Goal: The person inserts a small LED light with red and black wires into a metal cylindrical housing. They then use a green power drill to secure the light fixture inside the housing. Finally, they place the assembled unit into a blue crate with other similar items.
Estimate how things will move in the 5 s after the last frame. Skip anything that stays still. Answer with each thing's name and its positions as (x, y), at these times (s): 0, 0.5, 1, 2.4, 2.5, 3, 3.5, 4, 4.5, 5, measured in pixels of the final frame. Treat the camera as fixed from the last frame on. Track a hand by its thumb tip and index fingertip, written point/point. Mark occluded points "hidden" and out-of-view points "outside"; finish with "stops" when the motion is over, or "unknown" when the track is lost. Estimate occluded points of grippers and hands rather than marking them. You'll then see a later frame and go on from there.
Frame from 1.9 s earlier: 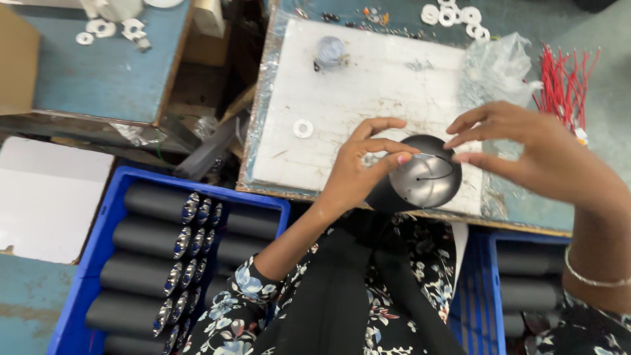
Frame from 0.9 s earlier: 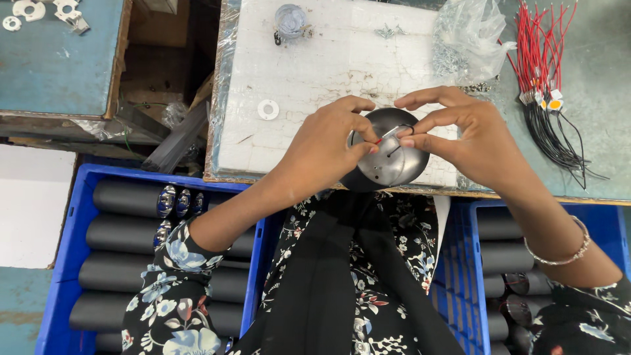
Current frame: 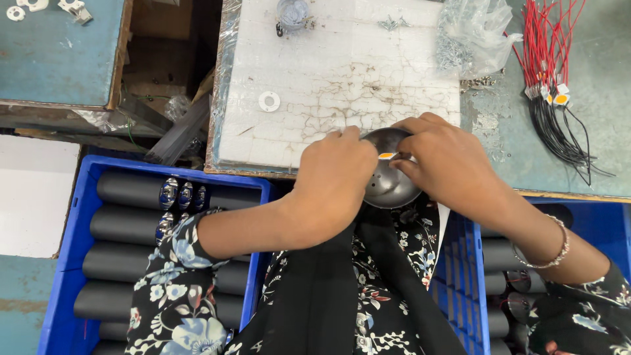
black metal cylindrical housing: (388, 169) (392, 155) (391, 155) (388, 158) (387, 158) (387, 162) (389, 163) stops
LED chip with red and black wires: (387, 156) (407, 138) (392, 146) (390, 150) (388, 151) (385, 157) (388, 162) hidden hidden hidden
left hand: (353, 180)/(357, 167) (385, 138)/(381, 134) (370, 159)/(368, 140) (368, 162)/(365, 146) (365, 165)/(362, 145) (361, 156)/(364, 146) (365, 164)/(366, 156) (372, 168)/(367, 158) (368, 169)/(363, 156) (364, 169)/(366, 154)
right hand: (396, 165)/(399, 158) (417, 153)/(409, 143) (400, 153)/(407, 145) (395, 158)/(401, 154) (396, 160)/(398, 155) (398, 160)/(396, 160) (398, 163)/(396, 158) (395, 167)/(395, 164) (399, 219)/(390, 177) (395, 213)/(390, 173)

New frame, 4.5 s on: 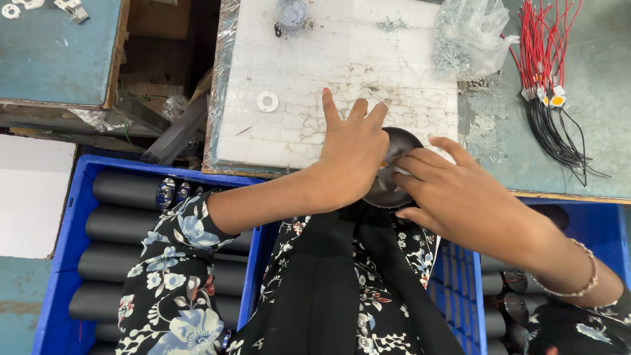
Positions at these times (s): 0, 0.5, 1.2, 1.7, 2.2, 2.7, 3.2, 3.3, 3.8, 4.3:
left hand: (368, 168)/(363, 155) (364, 168)/(366, 152) (373, 165)/(370, 144) (368, 163)/(368, 148) (371, 163)/(370, 150) (373, 162)/(374, 147) (371, 158)/(372, 149) (373, 159)/(372, 148) (375, 157)/(373, 147) (373, 160)/(369, 151)
right hand: (399, 218)/(391, 175) (396, 212)/(391, 172) (388, 208)/(389, 177) (394, 209)/(398, 176) (393, 216)/(402, 180) (386, 215)/(400, 183) (388, 212)/(395, 175) (388, 212)/(392, 174) (384, 218)/(397, 180) (380, 221)/(395, 181)

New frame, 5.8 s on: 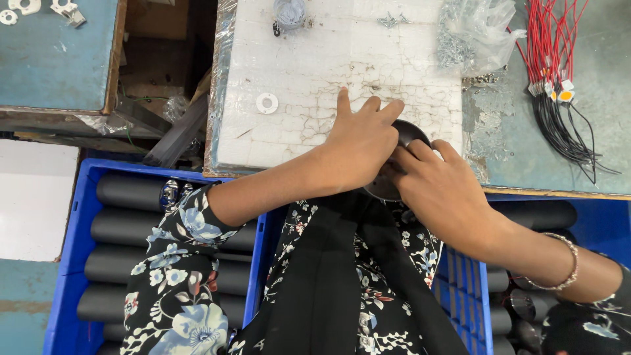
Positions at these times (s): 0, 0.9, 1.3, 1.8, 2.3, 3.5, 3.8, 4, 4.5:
black metal cylindrical housing: (393, 161) (392, 153) (388, 156) (391, 164) (389, 166) (400, 170) stops
white plastic retaining ring: hidden hidden hidden (456, 3) hidden (389, 164) hidden hidden hidden
left hand: (376, 161)/(377, 150) (383, 201)/(358, 122) (378, 201)/(359, 124) (379, 206)/(360, 133) (382, 210)/(366, 135) (391, 178)/(395, 168) (383, 166)/(384, 161) stops
right hand: (411, 192)/(401, 179) (451, 0)/(456, 2) outside (466, 26)/outside (386, 178)/(384, 167) (376, 205)/(385, 160) (380, 208)/(386, 164) stops

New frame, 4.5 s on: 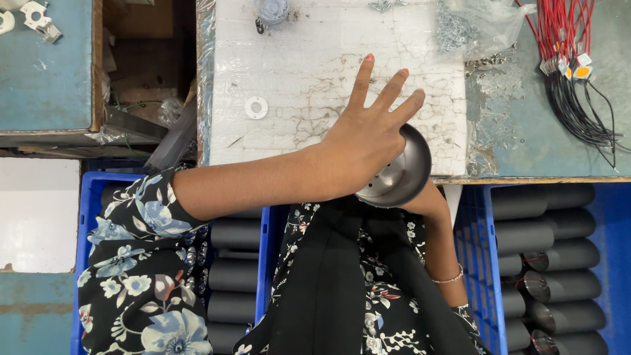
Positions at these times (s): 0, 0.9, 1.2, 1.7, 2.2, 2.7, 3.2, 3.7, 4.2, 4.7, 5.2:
black metal cylindrical housing: (388, 166) (388, 162) (386, 163) (384, 156) (382, 153) (380, 149) (365, 167) (374, 166) (375, 164) stops
left hand: (367, 159)/(364, 156) (369, 154)/(374, 153) (375, 157)/(375, 149) (374, 151)/(376, 146) (379, 143)/(383, 135) (382, 146)/(382, 136) (374, 170)/(372, 159) (380, 164)/(377, 157) (376, 160)/(375, 152) (375, 153)/(375, 150) (372, 151)/(373, 150)
right hand: (374, 201)/(375, 159) (365, 204)/(372, 161) (367, 203)/(373, 152) (378, 187)/(367, 137) (408, 127)/(387, 110) (323, 21)/(317, 9) (371, 50)/(366, 43) (367, 40)/(368, 32) outside outside outside

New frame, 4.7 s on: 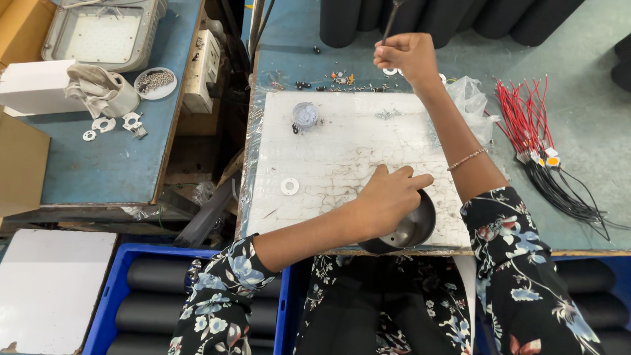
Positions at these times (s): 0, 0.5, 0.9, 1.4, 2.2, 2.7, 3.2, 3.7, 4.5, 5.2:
green power drill: (396, 6) (382, 25) (391, 32) (403, 34) (403, 26) (468, 74) (548, 133) (508, 176) (490, 175) (479, 153)
right hand: (380, 47)/(379, 45) (367, 62)/(374, 60) (367, 84)/(376, 79) (386, 76)/(390, 70) (388, 88)/(385, 75) unknown

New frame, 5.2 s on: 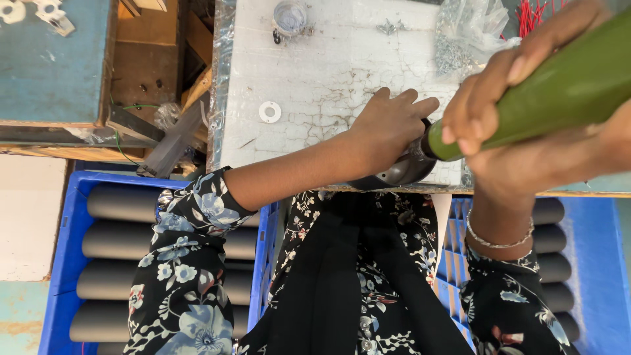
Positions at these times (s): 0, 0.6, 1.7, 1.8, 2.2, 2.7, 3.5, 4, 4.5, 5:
green power drill: (537, 99) (597, 92) (621, 83) outside outside outside outside outside outside outside
left hand: (401, 154)/(403, 146) (355, 65)/(350, 56) (357, 20)/(355, 8) (366, 22)/outside (360, 114)/(369, 99) (360, 102)/(366, 93) (346, 95)/(348, 90) (349, 95)/(343, 92) (347, 104)/(340, 112) (386, 171)/(376, 160)
right hand: outside/(526, 82) outside outside outside outside outside outside/(622, 77) outside/(613, 74) outside/(621, 58) outside

